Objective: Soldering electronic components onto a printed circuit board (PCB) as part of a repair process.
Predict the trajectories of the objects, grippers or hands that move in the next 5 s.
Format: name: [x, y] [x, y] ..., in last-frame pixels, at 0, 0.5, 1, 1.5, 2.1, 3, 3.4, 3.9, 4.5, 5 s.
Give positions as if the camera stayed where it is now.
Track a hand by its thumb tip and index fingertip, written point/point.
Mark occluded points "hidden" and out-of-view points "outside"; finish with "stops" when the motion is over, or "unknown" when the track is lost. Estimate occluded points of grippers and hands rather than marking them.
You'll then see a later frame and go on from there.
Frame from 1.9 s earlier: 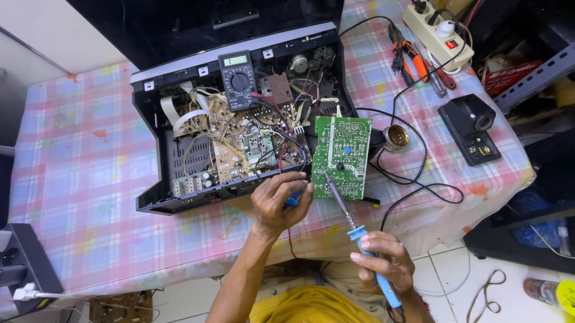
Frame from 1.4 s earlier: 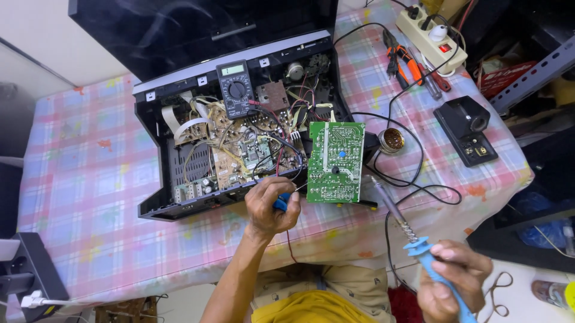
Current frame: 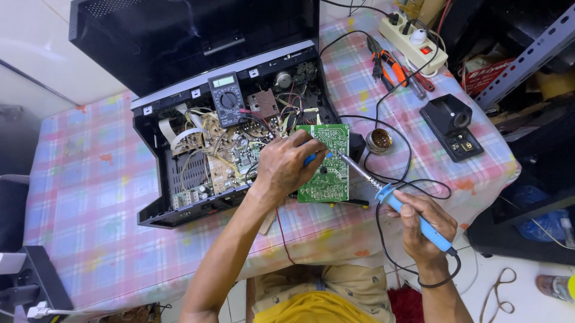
blue-handled soldering iron: [387, 195] [381, 197] [378, 201] [377, 200] [376, 201] [371, 205] stops
right hand: [405, 210]/[397, 195] [397, 211]/[392, 198] [385, 217]/[388, 205] [382, 219]/[386, 206] [380, 222]/[384, 207] [372, 223]/[377, 210] stops

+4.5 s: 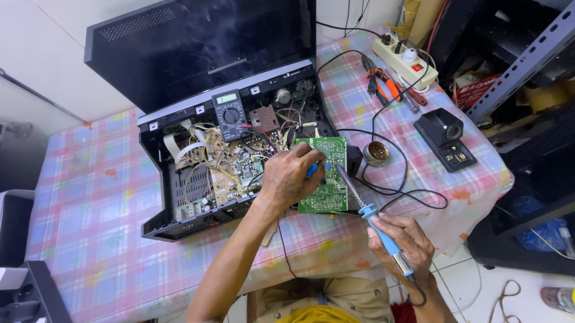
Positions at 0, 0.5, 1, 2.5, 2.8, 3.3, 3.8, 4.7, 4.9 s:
right hand: [371, 233]/[375, 219] [371, 233]/[375, 219] [370, 234]/[375, 220] [366, 234]/[371, 221] [365, 234]/[369, 221] [367, 234]/[372, 221] [363, 233]/[367, 221] stops

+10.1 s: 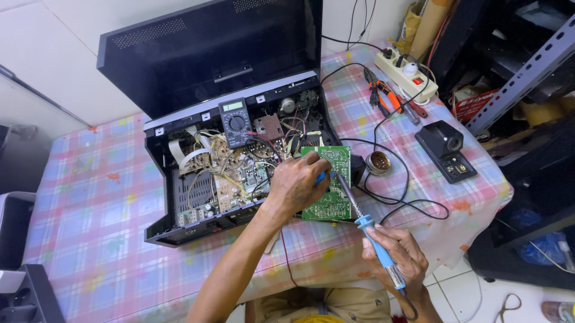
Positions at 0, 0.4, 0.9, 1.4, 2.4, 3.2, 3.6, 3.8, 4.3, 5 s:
blue-handled soldering iron: [366, 223] [365, 223] [369, 223] [366, 223] [367, 222] [368, 221] [367, 222] [377, 222] [371, 179] [377, 182]
blue solder wire spool: [321, 178] [318, 174] [323, 176] [320, 174] [321, 172] [324, 174] [326, 174] [306, 167] [287, 157] [275, 160]
left hand: [328, 171]/[326, 167] [328, 168]/[326, 163] [330, 170]/[329, 164] [327, 171]/[327, 165] [327, 170]/[327, 164] [329, 169]/[328, 167] [331, 169]/[330, 166] [321, 161]/[314, 156] [303, 157]/[309, 144] [296, 156]/[300, 148]
right hand: [366, 242]/[370, 229] [366, 244]/[371, 231] [371, 243]/[376, 230] [367, 242]/[372, 230] [368, 241]/[373, 229] [368, 242]/[373, 229] [368, 241]/[373, 228] [380, 241]/[386, 230] [384, 192]/[384, 183] [391, 198]/[391, 188]

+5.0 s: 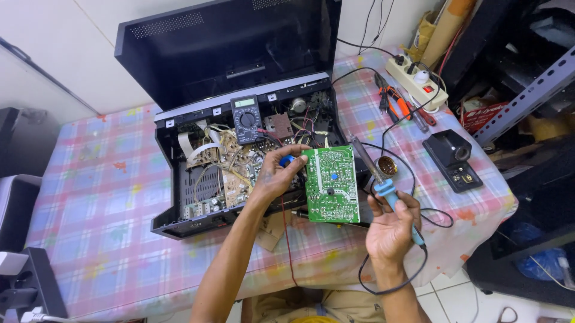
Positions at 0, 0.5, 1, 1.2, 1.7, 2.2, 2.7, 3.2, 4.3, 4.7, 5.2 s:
blue-handled soldering iron: [385, 188] [380, 229] [375, 229] [373, 225] [373, 225] [378, 225] [377, 225] [374, 225] [372, 226] [412, 231] [399, 231]
right hand: [398, 205]/[399, 196] [389, 247]/[393, 241] [385, 243]/[387, 239] [381, 242]/[384, 237] [379, 245]/[382, 237] [381, 245]/[384, 237] [381, 243]/[385, 236] [379, 243]/[382, 236] [376, 247]/[381, 238] [419, 251]/[425, 245] [406, 248]/[408, 242]

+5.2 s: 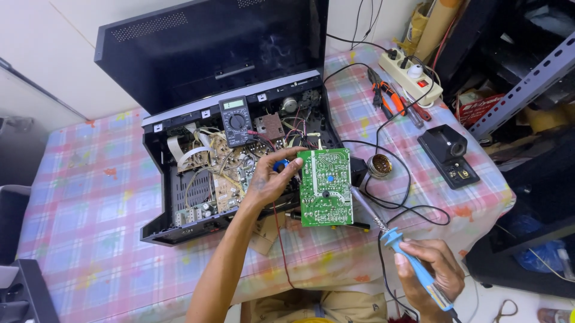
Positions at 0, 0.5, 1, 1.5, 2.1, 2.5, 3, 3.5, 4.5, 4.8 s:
blue-handled soldering iron: [392, 238] [395, 230] [510, 187] [506, 171] [485, 166] [483, 172] stops
green circuit board: [325, 187] [325, 187] [326, 189] [327, 190] [326, 191] [327, 190] [326, 190] [320, 181] [325, 144] [326, 149]
blue solder wire spool: [280, 165] [281, 167] [282, 168] [284, 168] [282, 169] [282, 170] [282, 168] [274, 159] [282, 122] [280, 125]
left hand: [302, 160]/[307, 149] [302, 162]/[307, 151] [302, 165]/[306, 150] [305, 165]/[308, 150] [302, 165]/[309, 152] [302, 165]/[309, 152] [302, 164]/[308, 151] [296, 158]/[300, 146] [294, 120]/[301, 111] [292, 122]/[301, 114]
right hand: [401, 253]/[403, 246] [404, 246]/[408, 240] [512, 197]/[512, 189] [513, 174]/[509, 170] [490, 166]/[494, 161] [476, 183]/[494, 171] [522, 230]/[527, 225] [330, 223]/[354, 194] [331, 183]/[355, 152] [335, 187]/[359, 154]

